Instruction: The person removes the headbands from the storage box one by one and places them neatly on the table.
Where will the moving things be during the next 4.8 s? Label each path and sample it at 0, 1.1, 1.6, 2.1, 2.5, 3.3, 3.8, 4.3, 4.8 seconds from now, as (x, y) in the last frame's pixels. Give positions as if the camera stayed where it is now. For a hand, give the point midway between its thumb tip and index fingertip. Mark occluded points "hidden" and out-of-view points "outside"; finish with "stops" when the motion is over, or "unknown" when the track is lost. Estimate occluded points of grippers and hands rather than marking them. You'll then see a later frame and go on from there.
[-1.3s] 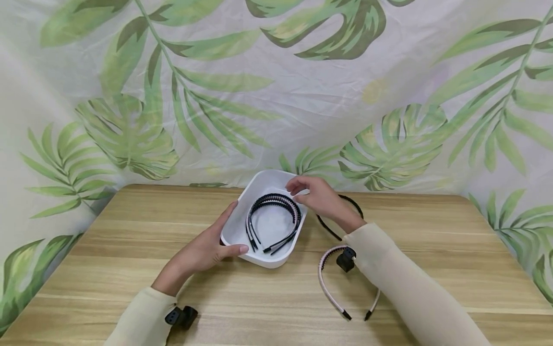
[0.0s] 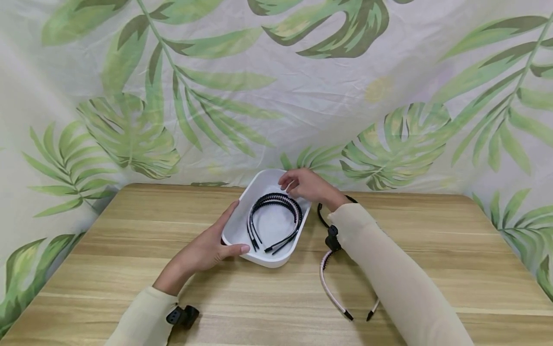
black headband with sparkly trim: (276, 219) (276, 219) (276, 218) (276, 218) (277, 217) (277, 211) (278, 208) (284, 206) (296, 206)
right hand: (275, 189) (273, 193) (273, 194) (272, 194) (272, 193) (271, 187) (272, 182) (277, 180) (286, 179)

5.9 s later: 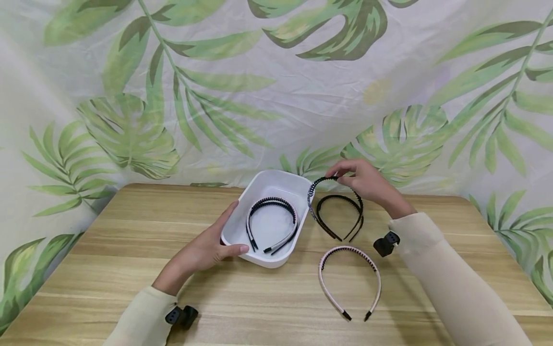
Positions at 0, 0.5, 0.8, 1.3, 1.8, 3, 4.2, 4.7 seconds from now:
black headband with sparkly trim: (335, 205) (351, 206) (361, 209) (373, 212) (378, 215) (389, 222) stops
right hand: (321, 177) (336, 180) (345, 182) (357, 185) (362, 191) (372, 198) stops

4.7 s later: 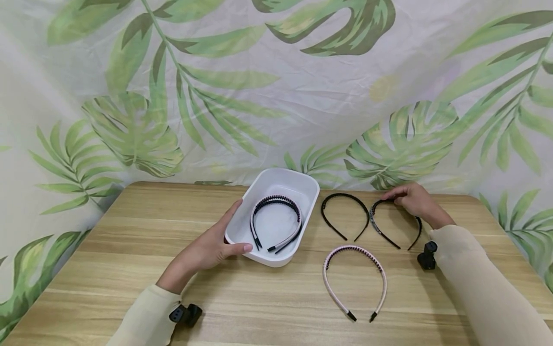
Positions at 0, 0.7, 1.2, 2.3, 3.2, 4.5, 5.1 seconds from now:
right hand: (377, 199) (377, 200) (375, 197) (364, 191) (342, 189) (299, 189) (283, 190)

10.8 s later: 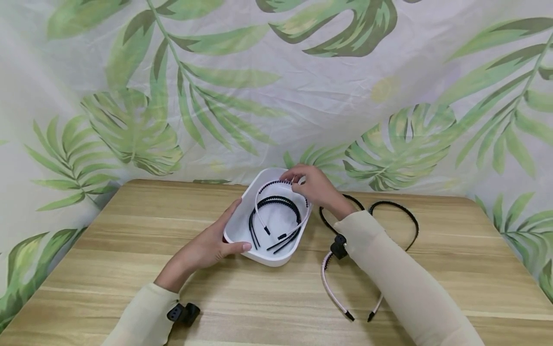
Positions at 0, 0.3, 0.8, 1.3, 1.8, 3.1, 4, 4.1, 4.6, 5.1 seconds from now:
pink headband with black tips: (282, 208) (286, 207) (297, 210) (318, 218) (346, 229) (408, 277) (420, 287) stops
right hand: (278, 183) (281, 181) (290, 183) (308, 189) (333, 198) (384, 241) (393, 251) stops

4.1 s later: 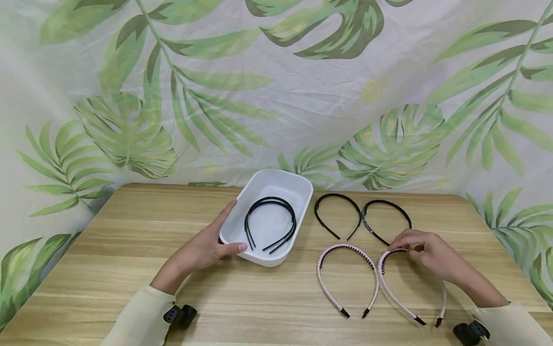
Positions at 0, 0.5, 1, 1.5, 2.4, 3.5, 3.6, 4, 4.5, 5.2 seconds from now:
right hand: (387, 249) (386, 250) (386, 251) (385, 251) (384, 251) (382, 243) (381, 240) (372, 232) (358, 224) (326, 210)

